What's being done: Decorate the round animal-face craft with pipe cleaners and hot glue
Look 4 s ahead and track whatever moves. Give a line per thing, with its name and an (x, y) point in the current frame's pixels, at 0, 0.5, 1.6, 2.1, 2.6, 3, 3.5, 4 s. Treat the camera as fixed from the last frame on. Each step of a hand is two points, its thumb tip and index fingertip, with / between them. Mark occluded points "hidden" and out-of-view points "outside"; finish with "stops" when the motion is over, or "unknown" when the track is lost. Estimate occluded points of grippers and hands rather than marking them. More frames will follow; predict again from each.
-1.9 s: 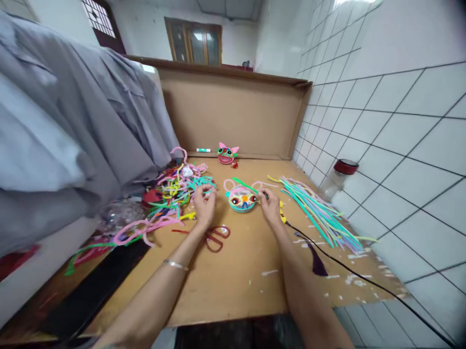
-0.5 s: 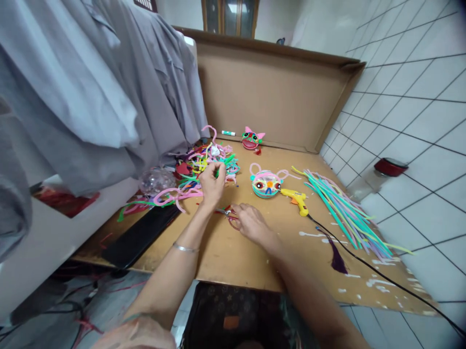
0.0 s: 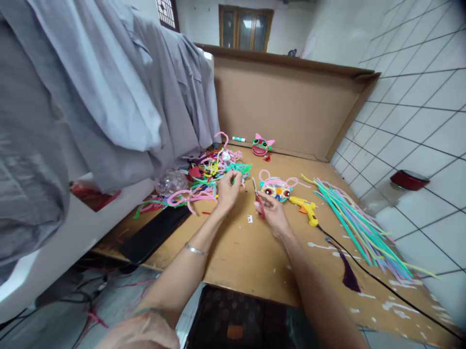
red-handled scissors: (258, 201) (262, 202) (261, 226) (293, 227) (304, 233) stops
yellow hot glue gun: (306, 207) (306, 207) (306, 207) (306, 207) (311, 204) (316, 203) (320, 208) (320, 208)
green pipe cleaner: (233, 179) (259, 184) (246, 221) (268, 203) hidden hidden hidden (269, 214)
left hand: (239, 174)/(239, 182) (255, 187)/(250, 194) unknown
right hand: (251, 203)/(252, 194) (252, 201)/(256, 197) (266, 232)/(259, 225) (293, 225)/(293, 227) (321, 214)/(317, 211) (321, 211)/(318, 209) (291, 210)/(287, 209) (275, 202)/(273, 207)

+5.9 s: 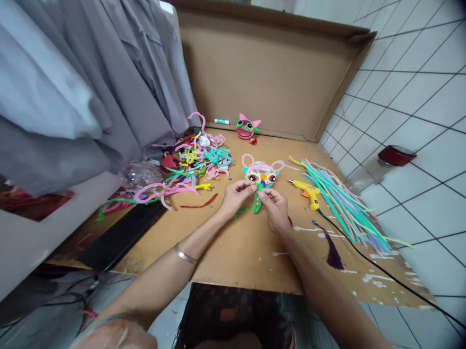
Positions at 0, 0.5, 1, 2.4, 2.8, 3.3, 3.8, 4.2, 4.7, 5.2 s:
green pipe cleaner: (256, 203) (257, 203) (250, 199) (254, 209) (256, 209) (253, 208) (252, 205) (260, 210) (257, 202) (257, 212)
right hand: (258, 193)/(258, 196) (257, 193)/(258, 197) (255, 196)/(255, 196) (255, 196)/(255, 194) (257, 195)/(257, 196) (254, 196)/(255, 198) (256, 196)/(256, 195) (260, 193)/(259, 196) (273, 189)/(267, 187) (287, 190)/(280, 185)

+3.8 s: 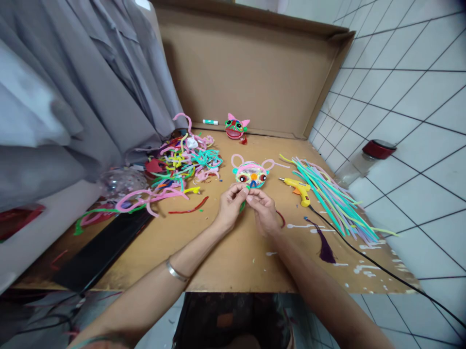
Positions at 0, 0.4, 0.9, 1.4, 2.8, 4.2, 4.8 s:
yellow hot glue gun: (300, 188) (300, 188) (300, 188) (300, 188) (305, 171) (267, 177) (267, 178)
left hand: (251, 189)/(248, 194) (254, 193)/(250, 190) (250, 189)/(245, 190) (258, 195)/(254, 198) (253, 190)/(250, 193) (244, 185)/(242, 185) (245, 185)/(241, 184)
right hand: (246, 197)/(247, 195) (250, 193)/(250, 196) (264, 188)/(258, 187) (279, 188)/(272, 184) (302, 177)/(308, 180) (267, 184)/(275, 183) (268, 184)/(276, 183)

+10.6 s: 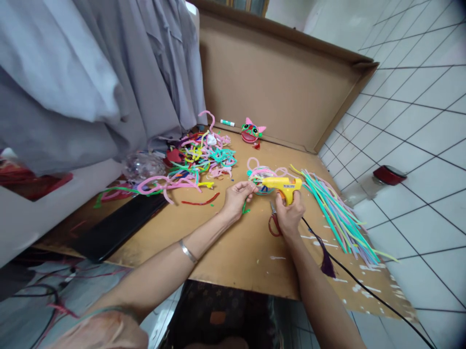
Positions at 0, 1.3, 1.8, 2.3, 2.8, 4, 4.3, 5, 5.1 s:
yellow hot glue gun: (284, 185) (304, 195) (305, 199) stops
green pipe cleaner: (245, 207) (248, 209) (250, 208) (253, 212) (255, 210) (255, 210) (257, 209) (255, 212) (254, 212)
left hand: (259, 185)/(254, 187) (263, 192)/(257, 191) (265, 193)/(258, 192) (267, 200)/(262, 200) stops
right hand: (280, 193)/(285, 198) (298, 197)/(308, 201) (272, 194)/(268, 196) (265, 197)/(265, 198) stops

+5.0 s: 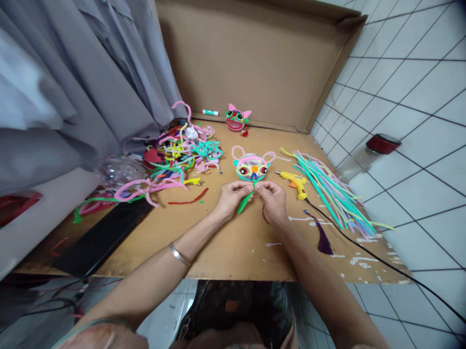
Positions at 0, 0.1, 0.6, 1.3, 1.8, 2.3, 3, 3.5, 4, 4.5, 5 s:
green pipe cleaner: (245, 203) (244, 203) (243, 203) (243, 202) (243, 202) (252, 198) (262, 191) (267, 187) (266, 188) (260, 197) (253, 205)
left hand: (258, 188)/(253, 187) (258, 189)/(253, 187) (258, 188)/(253, 188) (257, 187)/(251, 185) (258, 189)/(250, 183) (263, 197)/(258, 198) (265, 201)/(259, 204) (268, 200)/(261, 204) (263, 203)/(263, 204) (260, 192)/(260, 186) (263, 193)/(258, 197)
right hand: (255, 185)/(256, 188) (255, 185)/(256, 188) (255, 186)/(255, 188) (254, 185)/(255, 187) (254, 186)/(254, 189) (260, 182)/(262, 186) (270, 175)/(269, 181) (274, 176)/(277, 181) (275, 175)/(276, 180) (267, 178)/(267, 181) (256, 185)/(257, 188)

